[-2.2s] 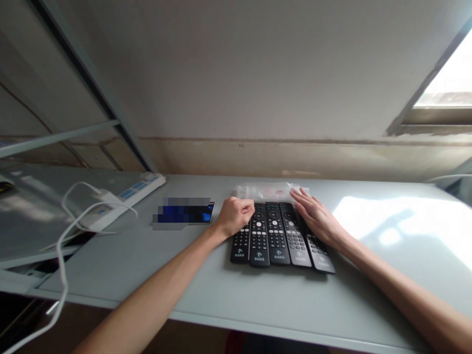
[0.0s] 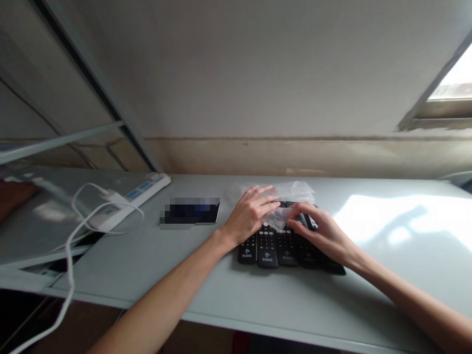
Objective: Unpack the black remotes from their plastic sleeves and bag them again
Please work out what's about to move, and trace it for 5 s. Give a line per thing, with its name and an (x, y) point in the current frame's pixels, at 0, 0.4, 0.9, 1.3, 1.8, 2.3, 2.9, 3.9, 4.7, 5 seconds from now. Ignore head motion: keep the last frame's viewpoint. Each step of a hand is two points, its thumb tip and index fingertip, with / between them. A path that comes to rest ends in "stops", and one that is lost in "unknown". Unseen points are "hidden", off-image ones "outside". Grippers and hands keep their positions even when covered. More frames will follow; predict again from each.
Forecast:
black remote control: (324, 246) (324, 246) (324, 246) (324, 246) (324, 246) (324, 246) (324, 246) (324, 246) (324, 246) (325, 231)
left hand: (272, 211)/(284, 208) (273, 206)/(274, 211) (263, 208)/(283, 195) (277, 218)/(286, 216) (276, 217)/(282, 223) (282, 215)/(275, 218) (263, 214)/(287, 211) (277, 219)/(280, 220) (282, 223)/(282, 224) (278, 222)/(284, 219)
right hand: (289, 220)/(292, 225) (290, 223)/(281, 218) (296, 219)/(293, 224) (290, 226)/(291, 234) (295, 220)/(296, 225) (289, 230)/(290, 225) (291, 226)/(290, 232) (283, 243)/(269, 230) (277, 251)/(269, 236) (314, 239)/(309, 222)

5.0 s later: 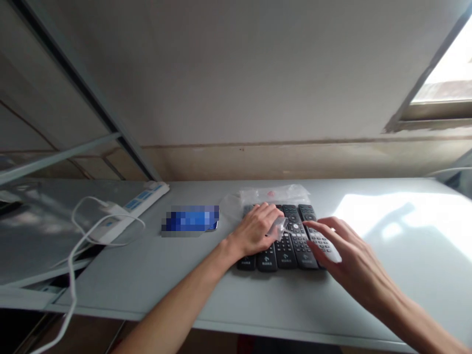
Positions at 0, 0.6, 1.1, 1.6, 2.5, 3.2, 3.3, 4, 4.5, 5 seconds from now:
black remote control: (319, 236) (337, 230) (323, 199) (303, 216) (271, 220) (254, 214) (245, 215) (265, 199) (325, 198) (329, 204)
clear plastic sleeve: (253, 215) (251, 213) (235, 204) (240, 208) (241, 217) (256, 214) (256, 214) (279, 192) (329, 192) (326, 200)
left hand: (276, 226)/(281, 223) (275, 219)/(278, 216) (263, 208)/(268, 206) (263, 208)/(267, 207) (269, 219)/(281, 211) (263, 211)/(264, 211) (261, 214)/(265, 212) (259, 208)/(267, 195) (272, 211)/(283, 198) (272, 216)/(275, 220)
right hand: (310, 242)/(305, 226) (360, 247)/(352, 228) (336, 178)/(333, 181) (326, 198)/(321, 201) (290, 221)/(298, 215) (292, 225)/(285, 218) (287, 232)/(276, 221) (310, 200)/(309, 188) (334, 182)/(331, 182) (326, 205)/(323, 183)

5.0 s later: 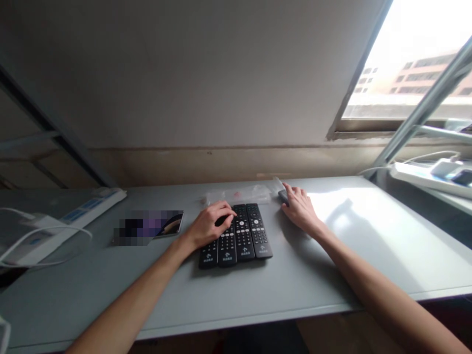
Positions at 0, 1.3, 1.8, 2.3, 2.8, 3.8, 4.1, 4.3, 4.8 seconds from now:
black remote control: (288, 202) (297, 210) stops
clear plastic sleeve: (286, 198) (295, 208) stops
clear plastic sleeve: hidden (236, 204) (231, 215) (232, 219) (230, 214) (195, 189) (218, 206) (229, 197) (231, 212)
left hand: (233, 215)/(237, 219) (219, 204)/(231, 193) (232, 215)/(244, 214) (236, 218)/(247, 210) (234, 215)/(240, 216) (199, 183)/(219, 176) (219, 192)/(232, 183) (212, 190)/(211, 179) (238, 222)/(243, 192)
right hand: (284, 202)/(282, 183) (263, 213)/(248, 201) (252, 223)/(240, 215) (252, 220)/(244, 221) (249, 224)/(237, 215) (242, 230)/(235, 212) (248, 228)/(233, 224) (258, 213)/(250, 213) (253, 216)/(253, 219)

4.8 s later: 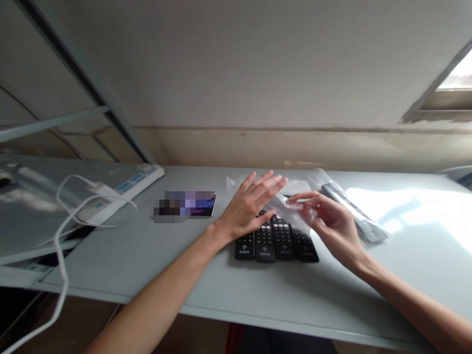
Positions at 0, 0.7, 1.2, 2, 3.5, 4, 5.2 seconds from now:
black remote control: (302, 235) (302, 235) (302, 235) (302, 235) (302, 235) (302, 235) (313, 220)
clear plastic sleeve: (273, 204) (260, 201) (260, 197) (257, 202) (248, 205) (248, 205) (245, 198)
left hand: (277, 215)/(290, 181) (270, 206)/(280, 200) (271, 204)/(274, 209) (269, 208)/(285, 200) (273, 216)/(274, 220) (271, 215)/(271, 220) (270, 206)/(271, 209)
right hand: (301, 212)/(301, 215) (298, 211)/(300, 195) (297, 213)/(292, 198) (290, 221)/(279, 222) (283, 242)/(264, 232) (285, 243)/(266, 237) (337, 244)/(328, 225)

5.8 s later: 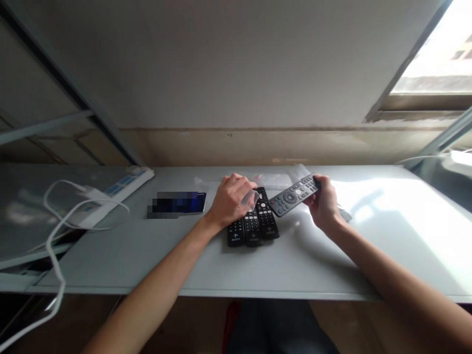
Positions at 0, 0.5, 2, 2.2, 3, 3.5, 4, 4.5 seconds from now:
black remote control: (294, 195) (279, 194) (237, 205) (229, 207) (259, 202) (301, 204) (303, 204) (305, 207)
clear plastic sleeve: (226, 194) (224, 196) (223, 208) (227, 209) (253, 208) (295, 196) (299, 198) (303, 203)
left hand: (251, 195)/(255, 193) (245, 200)/(257, 192) (259, 202)/(255, 198) (264, 207)/(260, 201) (260, 205)/(267, 181) (256, 197)/(258, 200) (252, 203)/(255, 202) (254, 202)/(256, 204)
right hand: (312, 172)/(317, 185) (302, 184)/(304, 189) (270, 206)/(269, 206) (264, 219)/(269, 228) (280, 193)/(275, 197) (290, 192)/(300, 170) (303, 198)/(290, 172) (272, 198)/(269, 186)

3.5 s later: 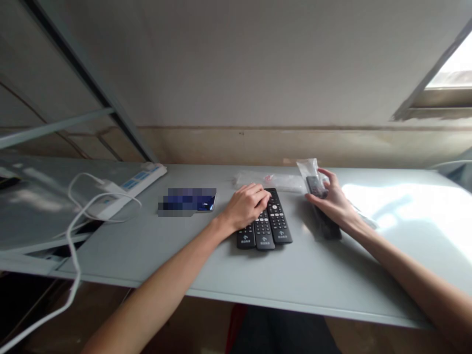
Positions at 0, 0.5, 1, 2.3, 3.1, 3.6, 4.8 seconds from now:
black remote control: (322, 206) (326, 208) (333, 210) stops
clear plastic sleeve: (318, 198) (322, 200) (331, 206) stops
clear plastic sleeve: hidden hidden hidden (263, 202) (254, 188) (259, 195) (249, 195)
left hand: (268, 197)/(270, 200) (263, 203)/(266, 202) (265, 202)/(268, 204) (246, 183)/(264, 165) (233, 185)/(249, 168) (246, 197)/(275, 182) (264, 193)/(267, 192)
right hand: (305, 193)/(317, 171) (319, 200)/(306, 172) (285, 199)/(281, 186) (287, 204)/(267, 199) (282, 198)/(287, 183) (283, 197)/(291, 182) (288, 201)/(276, 202)

